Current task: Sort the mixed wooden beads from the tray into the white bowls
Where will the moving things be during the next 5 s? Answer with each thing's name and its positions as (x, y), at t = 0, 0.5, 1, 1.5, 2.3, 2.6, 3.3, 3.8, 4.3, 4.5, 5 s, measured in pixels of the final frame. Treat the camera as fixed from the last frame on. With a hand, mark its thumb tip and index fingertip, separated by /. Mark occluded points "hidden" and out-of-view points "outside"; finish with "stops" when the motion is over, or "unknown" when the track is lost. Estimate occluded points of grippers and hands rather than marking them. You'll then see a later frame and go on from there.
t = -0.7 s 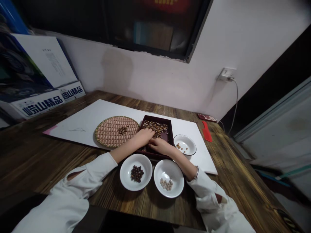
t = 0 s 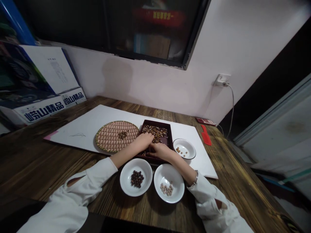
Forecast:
left hand: (150, 140)/(151, 140) (150, 141)/(151, 140) (150, 140)/(150, 140) (152, 143)/(153, 144) (155, 143)/(158, 143) (155, 143)/(159, 141) (157, 143)/(158, 143) (159, 141)/(157, 143) (159, 142)/(157, 143) (158, 143)/(157, 143) (155, 153)/(155, 153)

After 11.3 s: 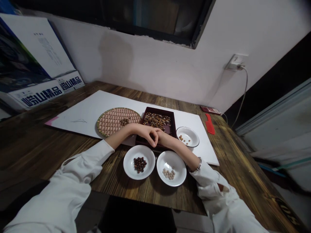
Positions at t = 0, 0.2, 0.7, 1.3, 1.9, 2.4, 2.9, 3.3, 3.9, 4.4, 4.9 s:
small pale wooden bead: hidden hidden hidden hidden hidden hidden (151, 131) (149, 132) (150, 133) (151, 137) (158, 147)
left hand: (155, 148)/(154, 147) (155, 147)/(154, 148) (159, 139)/(159, 144) (162, 130)/(167, 125) (159, 121)/(163, 122) (159, 123)/(163, 122) (159, 119)/(163, 121) (159, 121)/(163, 124) stops
right hand: (150, 141)/(147, 141) (151, 139)/(146, 140) (152, 140)/(145, 135) (154, 135)/(148, 131) (153, 134)/(151, 134) (152, 135)/(153, 135) (151, 134)/(153, 134) (149, 132)/(153, 135) (149, 132)/(154, 136) (151, 137)/(151, 138) (150, 138)/(157, 153)

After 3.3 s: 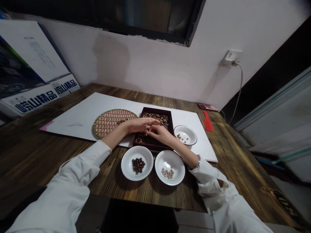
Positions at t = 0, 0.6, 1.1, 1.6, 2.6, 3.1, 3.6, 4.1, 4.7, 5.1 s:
small pale wooden bead: (147, 132) (147, 133) (148, 137) (156, 147) (172, 168) stops
right hand: (146, 133)/(151, 135) (146, 132)/(152, 136) (148, 137)/(149, 138) (147, 139)/(155, 152) (153, 145)/(162, 156) (152, 145)/(161, 156) (152, 144)/(159, 155) (150, 143)/(158, 155) (146, 137)/(156, 145) (146, 138)/(151, 143)

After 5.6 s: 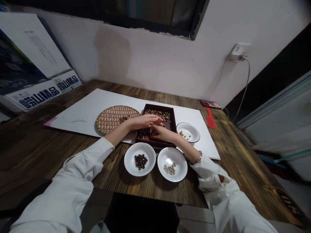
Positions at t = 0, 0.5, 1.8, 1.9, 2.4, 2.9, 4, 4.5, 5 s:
left hand: (160, 119)/(163, 122) (160, 120)/(163, 122) (161, 120)/(163, 122) (160, 120)/(163, 122) (160, 120)/(163, 122) (160, 119)/(163, 122) (160, 120)/(163, 123) (159, 116)/(161, 121) (154, 112)/(158, 112)
right hand: (151, 137)/(149, 134) (151, 137)/(147, 134) (153, 135)/(150, 135) (154, 134)/(150, 134) (153, 135)/(151, 136) (152, 132)/(152, 134) (153, 127)/(150, 124) (155, 125)/(153, 123) (155, 127)/(153, 119)

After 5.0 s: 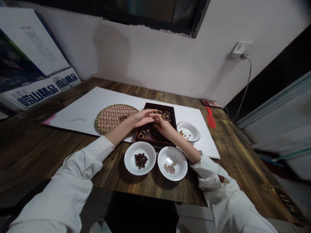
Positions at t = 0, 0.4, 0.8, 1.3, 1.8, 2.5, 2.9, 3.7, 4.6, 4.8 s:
left hand: (154, 110)/(158, 111) (155, 111)/(158, 112) (155, 111)/(159, 112) (153, 111)/(155, 110) (154, 116)/(156, 110) (155, 116)/(157, 110) (153, 121)/(161, 120) (160, 122)/(159, 122) (164, 122)/(164, 126) (162, 123)/(165, 124)
right hand: (155, 126)/(153, 117) (156, 129)/(154, 117) (156, 129)/(154, 117) (156, 128)/(153, 117) (156, 127)/(155, 113) (157, 127)/(155, 112) (156, 130)/(154, 119) (157, 129)/(156, 128) stops

